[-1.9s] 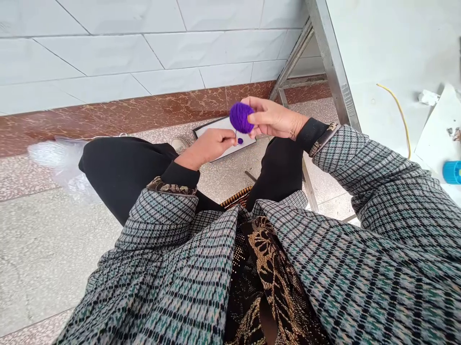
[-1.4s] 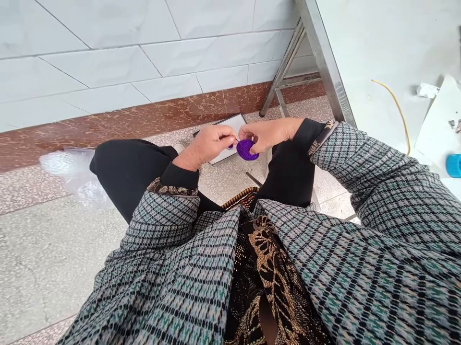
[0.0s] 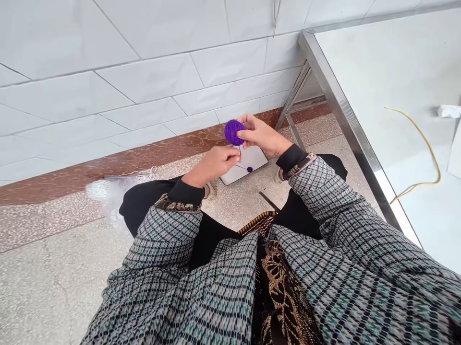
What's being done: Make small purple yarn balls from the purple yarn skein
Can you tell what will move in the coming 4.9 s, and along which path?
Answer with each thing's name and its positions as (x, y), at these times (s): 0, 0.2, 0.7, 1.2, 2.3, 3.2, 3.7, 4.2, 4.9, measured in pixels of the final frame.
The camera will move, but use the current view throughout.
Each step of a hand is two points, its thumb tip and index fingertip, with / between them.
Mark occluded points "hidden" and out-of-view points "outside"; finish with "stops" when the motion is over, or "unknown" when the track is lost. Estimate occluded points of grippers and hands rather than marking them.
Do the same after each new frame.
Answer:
large purple yarn ball: (235, 132) (239, 137) (233, 161) (240, 149) (238, 133) (242, 121) (235, 138) (239, 152) (238, 159)
small purple yarn ball: (249, 170) (252, 167) (257, 164) (262, 161) (262, 156) (246, 167) (231, 174) (225, 177) (229, 180)
left hand: (238, 157)/(235, 165) (239, 160)/(237, 167) (219, 143)/(222, 148) (229, 150)/(230, 156) (235, 158)/(232, 164) (238, 158)/(238, 163) (225, 145)/(227, 150) (228, 148)/(230, 153) (227, 148)/(229, 153)
right hand: (232, 136)/(238, 124) (238, 143)/(239, 130) (233, 167)/(225, 154) (236, 157)/(233, 143) (234, 135)/(232, 127) (236, 119)/(241, 117) (232, 140)/(229, 133) (238, 160)/(237, 146) (238, 165)/(233, 152)

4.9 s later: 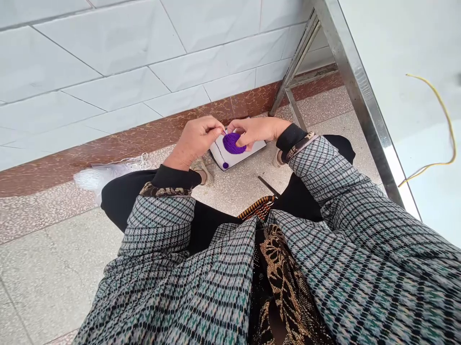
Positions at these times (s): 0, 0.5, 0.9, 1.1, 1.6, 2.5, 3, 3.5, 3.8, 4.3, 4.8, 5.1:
large purple yarn ball: (234, 143) (237, 114) (231, 138) (229, 105) (229, 130) (227, 110) (235, 137) (230, 107) (234, 133) (234, 113) (229, 117) (235, 120)
small purple yarn ball: (225, 166) (237, 158) (242, 154) (242, 156) (239, 148) (234, 134) (235, 148) (231, 160) (226, 166) (224, 167) (224, 163) (223, 161)
left hand: (221, 130)/(224, 136) (236, 150)/(237, 156) (214, 126)/(217, 130) (228, 136)/(229, 141) (214, 124)/(216, 129) (220, 128)/(222, 134) (222, 132)/(225, 136) (230, 139)/(232, 144) (220, 130)/(224, 135) (232, 144)/(234, 150) (223, 128)/(223, 135) (231, 143)/(233, 148)
right hand: (234, 150)/(228, 134) (234, 119)/(239, 106) (231, 145)/(229, 130) (222, 110)/(229, 103) (225, 134)/(224, 123) (220, 111)/(226, 111) (232, 143)/(230, 131) (227, 113)/(227, 104) (233, 141)/(231, 128) (231, 118)/(234, 110) (225, 124)/(224, 113) (233, 128)/(235, 115)

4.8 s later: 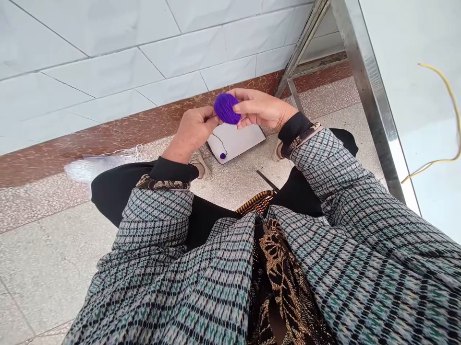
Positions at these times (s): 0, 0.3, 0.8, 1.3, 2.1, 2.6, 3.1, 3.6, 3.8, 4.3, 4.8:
large purple yarn ball: (228, 108) (234, 112) (231, 87) (231, 127) (231, 126) (235, 109) (231, 90) (232, 102) (233, 87) (228, 110) (227, 113)
small purple yarn ball: (223, 156) (221, 154) (229, 154) (236, 153) (244, 147) (251, 143) (238, 137) (236, 154) (231, 156) (231, 156) (245, 133)
left hand: (221, 120)/(221, 128) (230, 136)/(231, 141) (229, 132)/(233, 137) (213, 116)/(216, 119) (215, 115)/(216, 120) (234, 138)/(236, 143) (228, 130)/(230, 136) (218, 122)/(222, 128) (234, 141)/(235, 146) (219, 124)/(222, 130) (204, 86)/(205, 97)
right hand: (223, 115)/(222, 104) (232, 120)/(234, 106) (230, 91)/(231, 87) (231, 134)/(225, 122) (226, 129)/(225, 121) (231, 114)/(236, 102) (230, 92)/(230, 85) (232, 102)/(226, 95) (231, 86)/(235, 81) (223, 111)/(221, 101) (228, 117)/(220, 98)

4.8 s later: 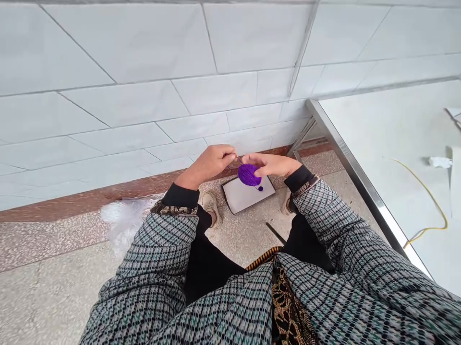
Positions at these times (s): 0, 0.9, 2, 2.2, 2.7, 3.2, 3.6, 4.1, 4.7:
large purple yarn ball: (249, 174) (250, 141) (248, 167) (248, 172) (258, 151) (251, 165) (260, 154) (257, 151) (253, 166)
small purple yarn ball: (260, 189) (255, 178) (242, 180) (240, 180) (253, 187) (259, 193) (264, 188) (267, 191) (265, 180)
left hand: (235, 156)/(234, 163) (249, 168)/(249, 176) (247, 165)/(247, 172) (242, 158)/(242, 166) (253, 167)/(254, 173) (243, 156)/(245, 162) (252, 170)/(253, 176) (247, 159)/(246, 165) (241, 154)/(242, 159)
right hand: (250, 178)/(245, 164) (247, 139)/(253, 136) unknown

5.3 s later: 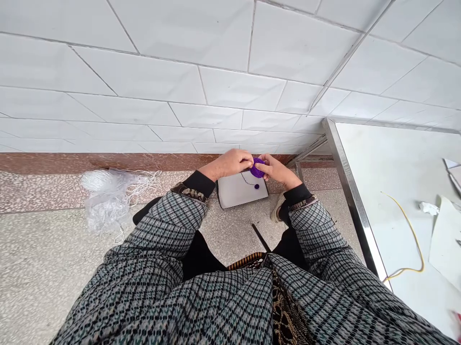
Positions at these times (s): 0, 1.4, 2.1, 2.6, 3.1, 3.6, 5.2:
large purple yarn ball: (258, 168) (265, 151) (261, 158) (257, 169) (267, 151) (255, 174) (259, 167)
small purple yarn ball: (256, 186) (242, 201) (244, 201) (248, 198) (254, 185) hidden (226, 179)
left hand: (251, 165)/(250, 170) (253, 169)/(252, 174) (250, 162)/(251, 167) (248, 162)/(250, 167) (255, 175)/(254, 180) (246, 157)/(247, 161) (250, 170)/(250, 174)
right hand: (251, 166)/(258, 162) (262, 152)/(267, 147) (262, 160)/(261, 151) (255, 172)/(258, 162) (263, 151)/(270, 147) (254, 177)/(253, 166) (254, 170)/(258, 162)

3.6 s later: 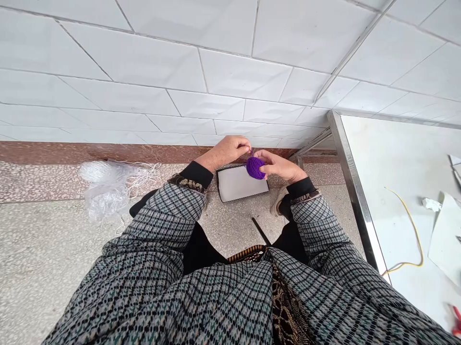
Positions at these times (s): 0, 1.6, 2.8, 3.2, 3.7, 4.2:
large purple yarn ball: (256, 168) (260, 161) (262, 156) (266, 152) (259, 160) (261, 155)
small purple yarn ball: hidden (227, 173) (237, 171) (241, 177) (232, 170) (247, 175)
left hand: (247, 150)/(248, 155) (251, 164)/(251, 168) (251, 153)/(248, 158) (256, 171)/(255, 176) (250, 153)/(249, 159) (255, 171)/(255, 176)
right hand: (255, 171)/(254, 159) (255, 164)/(260, 155) (264, 159)/(259, 146) (260, 152)/(267, 146) (258, 157)/(255, 152) (261, 159)/(263, 152)

